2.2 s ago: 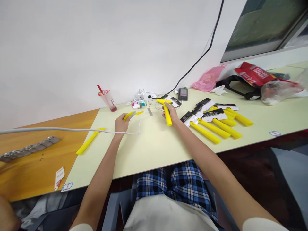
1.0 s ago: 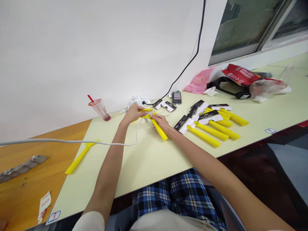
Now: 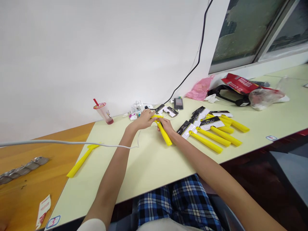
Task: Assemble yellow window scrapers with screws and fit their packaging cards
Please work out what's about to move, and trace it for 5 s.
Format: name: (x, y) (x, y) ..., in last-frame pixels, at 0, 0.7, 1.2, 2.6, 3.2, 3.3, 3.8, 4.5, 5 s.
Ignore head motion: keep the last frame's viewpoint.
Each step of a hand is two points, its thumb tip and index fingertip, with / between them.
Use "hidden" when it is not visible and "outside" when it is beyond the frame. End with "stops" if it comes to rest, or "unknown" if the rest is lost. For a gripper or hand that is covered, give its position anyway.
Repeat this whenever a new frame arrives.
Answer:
yellow clamp plate with blade: (157, 117) (151, 116) (152, 118) (152, 118) (153, 119) (152, 119) (155, 120) (148, 110) (151, 111)
left hand: (157, 117)/(156, 118) (156, 119)/(156, 117) (155, 121)/(157, 119) (150, 120)/(152, 119) (152, 120)/(156, 119) (154, 123)/(157, 121) (154, 121)/(153, 124) (151, 112)/(152, 107) (153, 110)/(148, 115)

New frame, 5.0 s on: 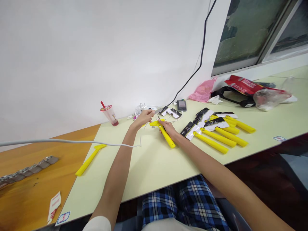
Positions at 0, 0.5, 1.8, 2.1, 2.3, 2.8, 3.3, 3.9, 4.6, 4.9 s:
yellow clamp plate with blade: (155, 112) (155, 117) (158, 119) (157, 119) (157, 120) (157, 119) (157, 119) (156, 118) (158, 118) (159, 118)
left hand: (158, 111)/(152, 116) (164, 118)/(153, 122) (159, 119)/(155, 121) (159, 120)/(156, 119) (160, 121)/(156, 120) (158, 118)/(155, 122) (156, 115)/(156, 117) (152, 114)/(151, 116) (158, 116)/(156, 118) (159, 116)/(157, 118)

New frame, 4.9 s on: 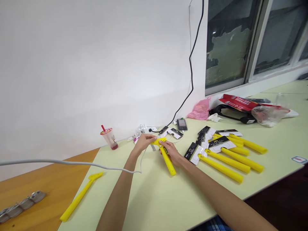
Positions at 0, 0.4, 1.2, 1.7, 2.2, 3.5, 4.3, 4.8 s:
left hand: (158, 138)/(158, 140) (158, 141)/(157, 141) (158, 143)/(157, 144) (154, 142)/(155, 142) (154, 145)/(155, 142) (155, 142)/(156, 138) (156, 140)/(157, 139) (156, 139)/(156, 140)

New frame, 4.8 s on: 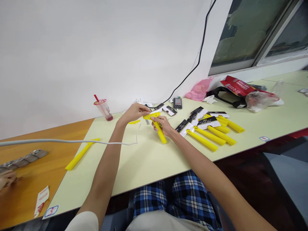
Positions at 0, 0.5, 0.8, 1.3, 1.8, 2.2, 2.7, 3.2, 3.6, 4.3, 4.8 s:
yellow window scraper: (159, 129) (160, 129) (164, 126) (184, 127) (181, 129) (181, 130) (181, 130) (178, 128) (163, 140) (167, 135) (166, 136)
yellow clamp plate with blade: (153, 115) (153, 115) (158, 111) (183, 112) (178, 115) (176, 115) (176, 115) (177, 114) (159, 123) (166, 121) (163, 123)
left hand: (151, 113)/(151, 114) (151, 113)/(152, 114) (152, 110)/(154, 109) (162, 128)/(161, 127) (164, 132)/(163, 129) (164, 133)/(164, 130) (163, 134)/(163, 133) (156, 115)/(154, 117) (140, 144)/(140, 146) (154, 123)/(154, 124) (153, 124)/(154, 124)
right hand: (150, 117)/(153, 121) (150, 117)/(153, 120) (156, 113)/(160, 116) (184, 110)/(184, 114) (177, 115)/(179, 118) (175, 116)/(179, 119) (175, 114)/(177, 118) (176, 113)/(178, 115) (157, 124)/(159, 124) (163, 119)/(166, 122) (160, 122)/(163, 124)

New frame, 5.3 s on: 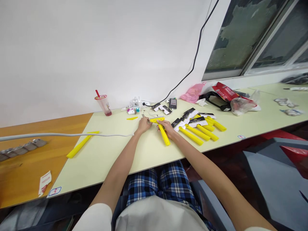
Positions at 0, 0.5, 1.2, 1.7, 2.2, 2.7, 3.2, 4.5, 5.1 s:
yellow window scraper: (163, 132) (171, 126) (171, 125) (173, 123) (175, 124) (171, 129) (170, 130) hidden (172, 126)
yellow clamp plate with blade: (157, 119) (168, 114) (169, 114) (173, 111) (173, 112) (164, 118) (164, 118) hidden (168, 114)
left hand: (151, 122)/(150, 122) (152, 122)/(153, 122) (152, 122)/(153, 123) (154, 123)/(154, 123) (154, 117)/(152, 116) (159, 118)/(157, 118) (161, 120)/(158, 120) (164, 123)/(163, 123) (164, 123)/(163, 124)
right hand: (155, 120)/(159, 121) (165, 113)/(168, 115) (167, 112)/(170, 115) (172, 110)/(173, 113) (171, 110)/(172, 113) (160, 119)/(163, 121) (160, 120)/(163, 122) unknown

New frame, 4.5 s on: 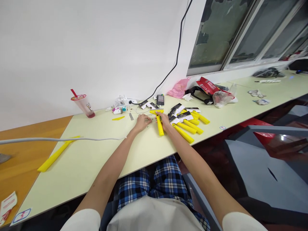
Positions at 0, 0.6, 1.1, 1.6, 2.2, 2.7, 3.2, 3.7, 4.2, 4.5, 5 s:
yellow clamp plate with blade: hidden (155, 112) (155, 112) (155, 112) (155, 112) (155, 112) (155, 112) (150, 116) (152, 117) (150, 119) (149, 119)
left hand: (152, 121)/(151, 121) (151, 122)/(151, 122) (151, 123)/(152, 123) (151, 122)/(152, 122) (149, 120)/(151, 120) (150, 121)/(152, 121) (150, 119)/(149, 120) (143, 110)/(141, 112) (153, 114)/(150, 115) (152, 117)/(150, 116) (151, 117)/(149, 116)

